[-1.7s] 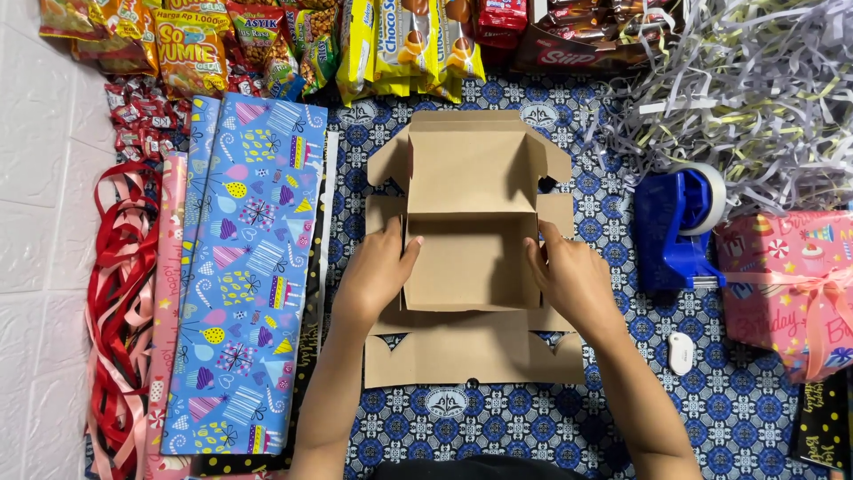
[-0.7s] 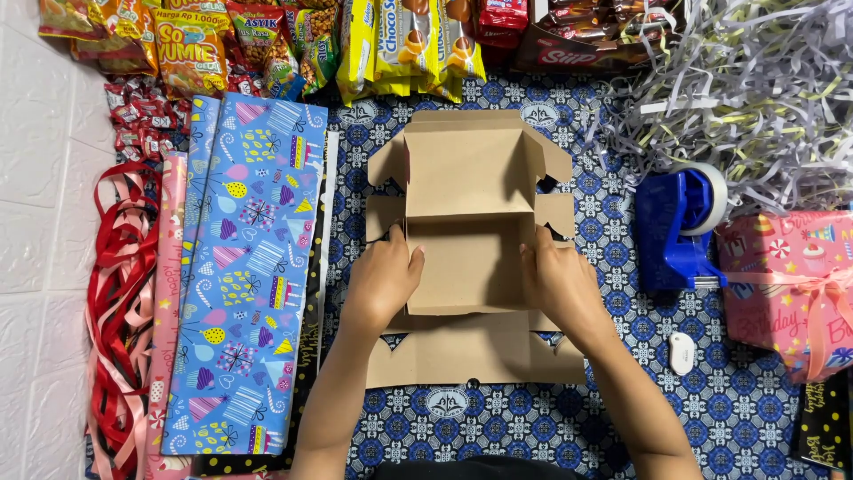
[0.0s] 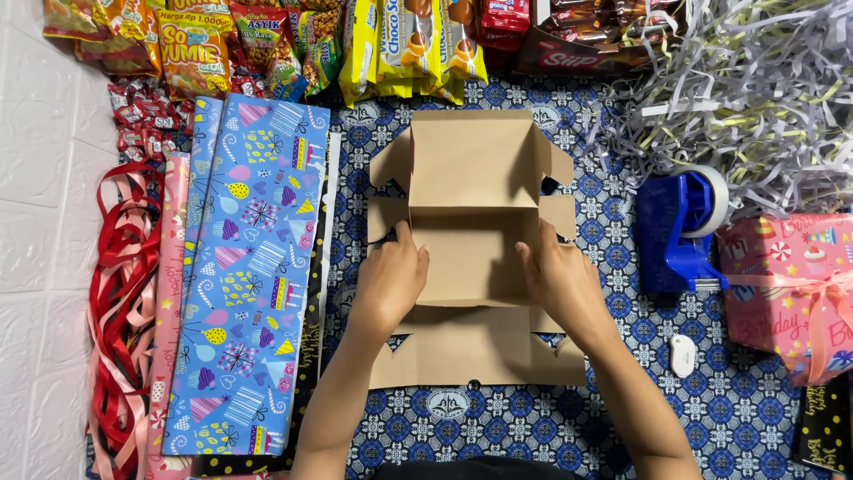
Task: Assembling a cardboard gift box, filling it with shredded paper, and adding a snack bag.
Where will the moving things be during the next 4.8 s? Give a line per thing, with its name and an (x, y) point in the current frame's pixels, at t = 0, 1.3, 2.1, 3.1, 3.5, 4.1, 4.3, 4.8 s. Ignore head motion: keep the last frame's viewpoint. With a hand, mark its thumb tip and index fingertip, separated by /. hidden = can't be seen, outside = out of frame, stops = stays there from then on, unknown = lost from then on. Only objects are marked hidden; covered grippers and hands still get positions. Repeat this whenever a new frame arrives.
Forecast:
left hand: (419, 252)/(400, 231) (420, 241)/(398, 230) (423, 209)/(395, 155) (427, 204)/(436, 186) (430, 212)/(448, 190) (427, 209)/(443, 182) (421, 213)/(395, 148) (418, 227)/(401, 178)
right hand: (524, 250)/(538, 231) (532, 241)/(546, 228) (534, 219)/(552, 185) (539, 212)/(524, 194) (528, 214)/(511, 197) (534, 216)/(517, 185) (538, 216)/(542, 165) (532, 233)/(546, 179)

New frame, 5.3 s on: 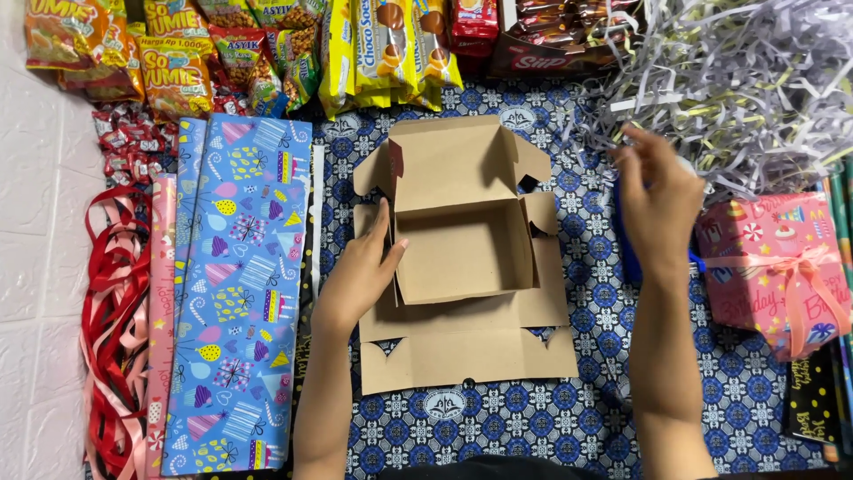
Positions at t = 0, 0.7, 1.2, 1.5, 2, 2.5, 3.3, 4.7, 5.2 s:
large handful of white shredded paper: hidden hidden hidden hidden (657, 132) (497, 228) (472, 244) (449, 251) (449, 250)
left hand: (404, 241)/(383, 198) (413, 266)/(389, 220) (411, 272)/(387, 226) (414, 275)/(389, 228) (416, 281)/(394, 231) (435, 264)/(448, 234) (408, 287)/(402, 266) (463, 273)/(454, 252) (464, 267)/(458, 248)

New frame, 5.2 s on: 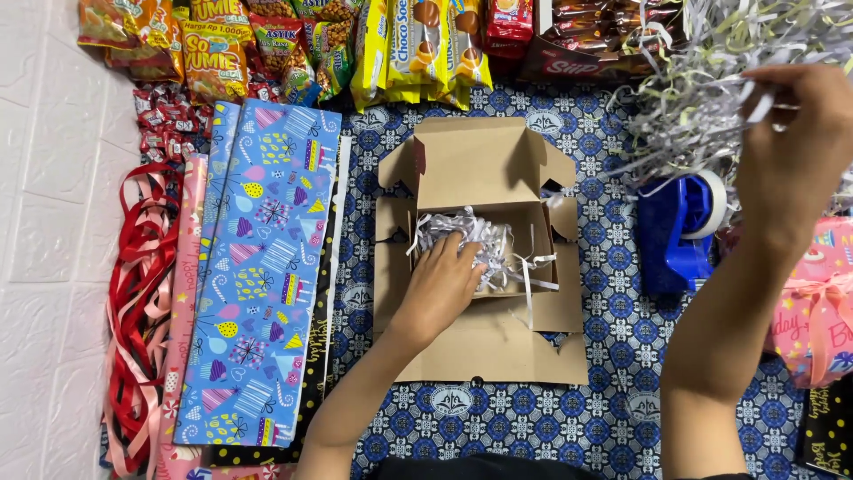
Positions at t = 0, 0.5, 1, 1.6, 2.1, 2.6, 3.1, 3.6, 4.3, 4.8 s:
small tuft of white shredded paper: (726, 117) (748, 157) (494, 269) hidden hidden hidden hidden hidden hidden hidden
left hand: (481, 266)/(476, 247) (476, 255)/(477, 233) (441, 236)/(453, 218) (477, 267)/(485, 252) (431, 253)/(446, 240) (464, 260)/(475, 253) (470, 270)/(472, 254) (457, 256)/(473, 243) (456, 274)/(454, 254) (433, 252)/(445, 247)
right hand: (765, 108)/(749, 77) (832, 182)/(803, 146) (510, 247)/(492, 234) (553, 290)/(542, 274) (551, 346)/(498, 321) (501, 264)/(496, 253) (541, 238)/(527, 234) (562, 234)/(554, 226) (498, 248)/(491, 239) (516, 247)/(486, 228)

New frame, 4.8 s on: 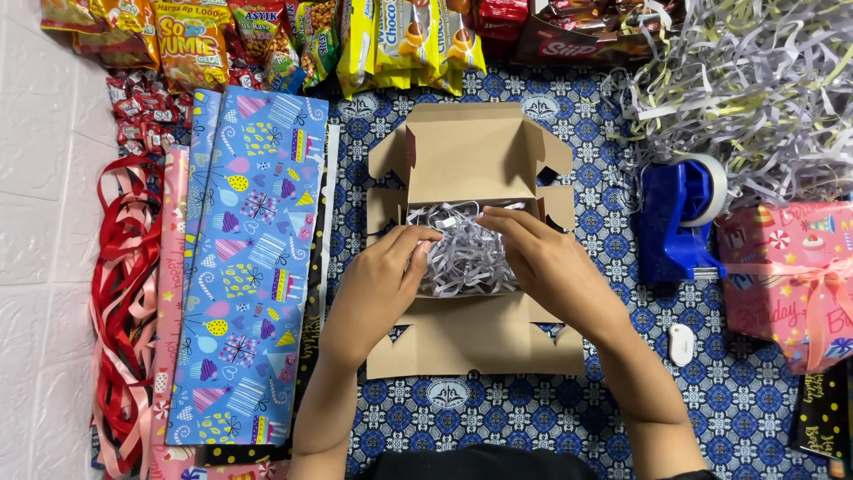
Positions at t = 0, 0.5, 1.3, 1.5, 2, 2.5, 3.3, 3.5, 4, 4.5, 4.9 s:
left hand: (427, 247)/(439, 242) (415, 254)/(410, 232) (470, 270)/(475, 249) (469, 272)/(474, 250) (470, 271)/(475, 250) (475, 276)/(479, 251) (457, 275)/(457, 267) (448, 271)/(449, 262) (458, 255)/(463, 242) (455, 261)/(453, 247) (463, 263)/(468, 245)
right hand: (513, 242)/(482, 222) (419, 313)/(426, 290) (506, 280)/(521, 294) (507, 247)/(508, 251) (532, 291)/(545, 285) (523, 240)/(511, 226) (497, 264)/(482, 253) (509, 261)/(500, 249) (491, 252)/(475, 237) (495, 255)/(492, 240) (509, 260)/(488, 251)

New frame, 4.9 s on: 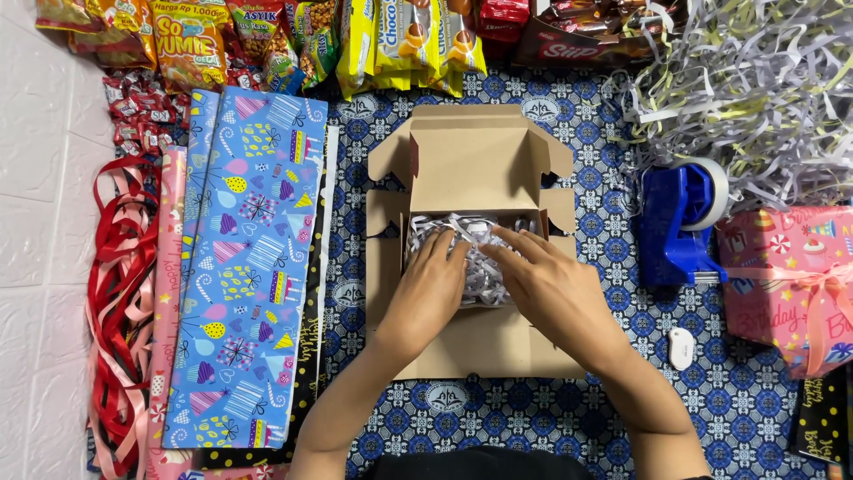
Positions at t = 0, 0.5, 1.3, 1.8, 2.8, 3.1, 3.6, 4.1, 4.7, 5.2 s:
left hand: (463, 265)/(467, 248) (456, 264)/(452, 253) (442, 250)/(446, 234) (455, 257)/(454, 235) (524, 310)/(523, 293) (519, 302)/(511, 277) (496, 302)/(493, 279) (505, 321)/(500, 291) (488, 302)/(472, 283) (483, 267)/(485, 244)
right hand: (509, 264)/(488, 255) (476, 259)/(454, 237) (513, 242)/(483, 230) (495, 256)/(471, 247) (536, 235)/(511, 228) (551, 300)/(557, 283) (555, 301)/(556, 300) (519, 247)/(519, 255) (532, 253)/(522, 251) (527, 277)/(525, 273)

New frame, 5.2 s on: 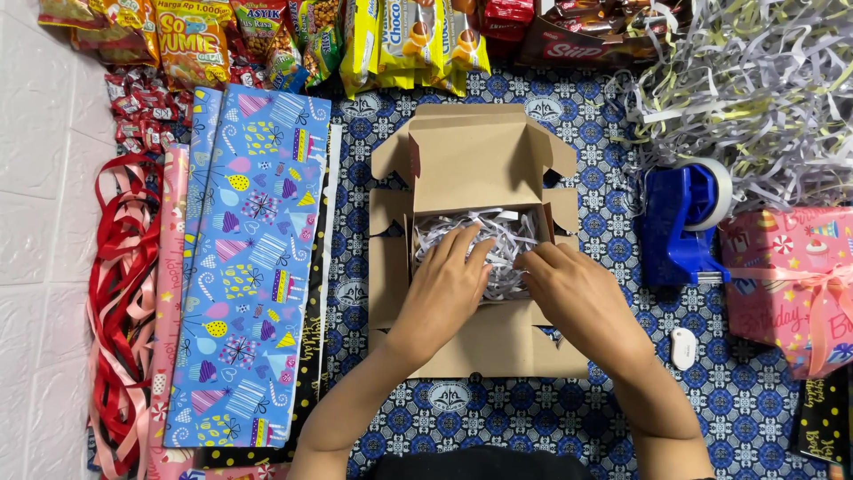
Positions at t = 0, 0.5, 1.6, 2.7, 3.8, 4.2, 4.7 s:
left hand: (487, 266)/(489, 243) (483, 265)/(474, 231) (493, 281)/(492, 260) (469, 280)/(460, 244) stops
right hand: (531, 276)/(529, 272) (557, 294)/(556, 292) (523, 251)/(515, 252) (486, 280)/(482, 248) (477, 281)/(472, 239) (482, 284)/(477, 248) (487, 277)/(478, 251)

